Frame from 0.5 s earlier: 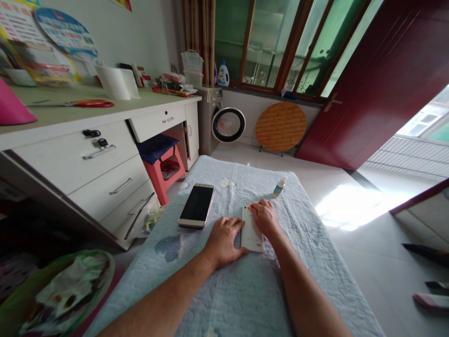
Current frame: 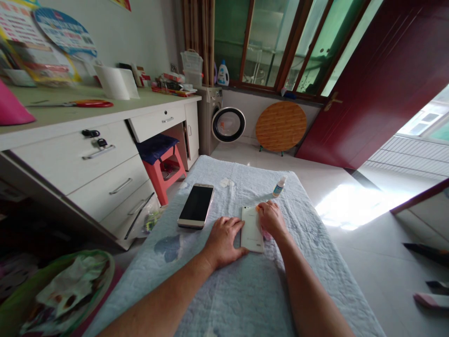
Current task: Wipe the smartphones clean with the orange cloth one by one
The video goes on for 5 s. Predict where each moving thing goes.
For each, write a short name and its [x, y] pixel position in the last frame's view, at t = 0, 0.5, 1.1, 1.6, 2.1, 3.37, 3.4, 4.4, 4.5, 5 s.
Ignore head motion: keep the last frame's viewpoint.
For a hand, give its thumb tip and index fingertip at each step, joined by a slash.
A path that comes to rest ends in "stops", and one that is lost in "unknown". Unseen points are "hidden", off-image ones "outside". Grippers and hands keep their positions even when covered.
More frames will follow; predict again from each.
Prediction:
orange cloth: [258, 209] [262, 217] [256, 210] [254, 210] [246, 221] [256, 207] [256, 208] [253, 210] [253, 210] [255, 217]
right hand: [262, 208]/[258, 211] [264, 217]/[262, 220] [257, 209]/[254, 212] [256, 209]/[253, 213] [248, 219]/[244, 224] [256, 207]/[253, 208] [257, 207]/[254, 208] [253, 210]/[250, 212] [253, 210]/[250, 212] [257, 216]/[253, 218]

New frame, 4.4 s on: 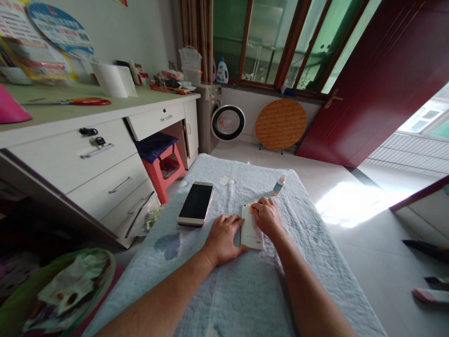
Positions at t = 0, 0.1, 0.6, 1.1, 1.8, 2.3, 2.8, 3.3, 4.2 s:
orange cloth: [253, 208] [253, 208] [255, 215] [252, 209] [246, 207] [250, 208] [248, 207] [243, 215] [254, 207]
right hand: [253, 208]/[250, 210] [253, 207]/[250, 210] [257, 213]/[253, 216] [252, 209]/[249, 211] [246, 207]/[244, 211] [251, 207]/[250, 212] [250, 207]/[248, 211] [244, 214]/[241, 219] [254, 207]/[251, 210]

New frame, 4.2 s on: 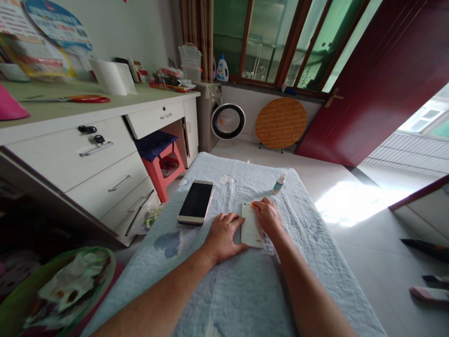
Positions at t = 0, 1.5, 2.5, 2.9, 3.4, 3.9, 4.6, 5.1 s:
orange cloth: [254, 206] [257, 208] [263, 220] [263, 220] [250, 224] [253, 220] [251, 238] [254, 232]
right hand: [254, 205]/[251, 209] [258, 206]/[254, 208] [261, 209]/[256, 208] [260, 208]/[257, 209] [251, 224]/[246, 229] [257, 221]/[250, 222] [255, 239]/[249, 243] [258, 234]/[252, 237]

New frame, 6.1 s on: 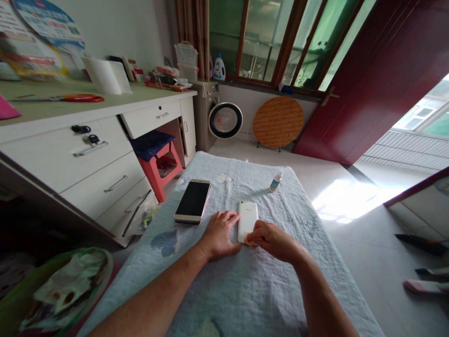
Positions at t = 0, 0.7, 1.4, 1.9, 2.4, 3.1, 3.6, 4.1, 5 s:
orange cloth: [250, 241] [247, 228] [249, 232] [249, 227] [257, 232] [260, 226] [259, 239] [256, 238] [244, 241]
right hand: [252, 242]/[247, 249] [251, 228]/[246, 230] [252, 232]/[248, 235] [250, 227]/[248, 230] [255, 228]/[252, 229] [261, 224]/[258, 224] [259, 237]/[256, 239] [256, 237]/[253, 240] [246, 242]/[243, 247]

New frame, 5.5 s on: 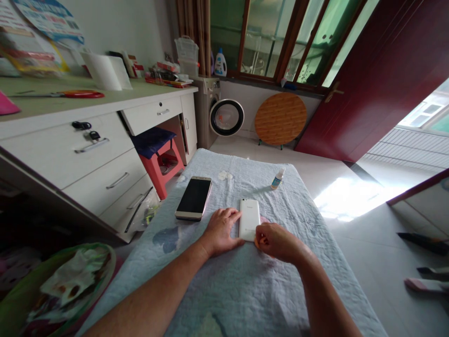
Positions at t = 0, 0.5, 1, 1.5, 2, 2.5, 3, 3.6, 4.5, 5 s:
orange cloth: [259, 240] [249, 242] [258, 214] [266, 246] [258, 216] [252, 204] [248, 230] [245, 201] [245, 208] [257, 204]
right hand: [261, 241]/[260, 246] [248, 241]/[247, 244] [260, 211]/[257, 212] [259, 239]/[255, 240] [258, 208]/[256, 209] [252, 201]/[248, 202] [250, 231]/[245, 236] [246, 200]/[244, 204] [244, 208]/[240, 211] [258, 203]/[255, 207]

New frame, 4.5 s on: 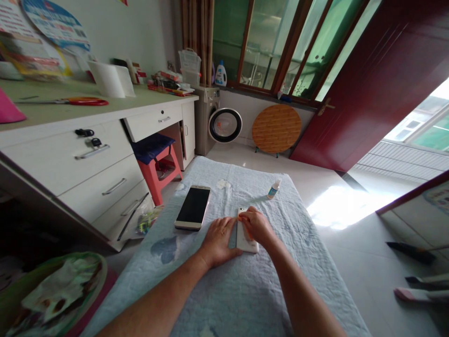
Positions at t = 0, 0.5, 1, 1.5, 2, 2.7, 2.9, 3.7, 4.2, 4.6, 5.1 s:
orange cloth: [243, 218] [254, 214] [250, 233] [248, 223] [265, 221] [267, 231] [266, 232] [276, 234] stops
left hand: [241, 253]/[239, 221] [240, 253]/[242, 226] [241, 254]/[242, 225] [241, 253]/[241, 223] [242, 252]/[241, 225] [243, 253]/[241, 225] [243, 253]/[241, 226] [237, 228]/[239, 218] [240, 230]/[240, 218] [244, 228]/[247, 218] [236, 219]/[238, 212]
right hand: [242, 218]/[237, 221] [255, 213]/[252, 217] [251, 234]/[247, 240] [249, 224]/[244, 226] [266, 220]/[265, 220] [268, 222]/[268, 225] [268, 223]/[268, 223] [248, 233]/[247, 229] [251, 227]/[254, 213] [252, 231]/[248, 217] [243, 237]/[235, 221]

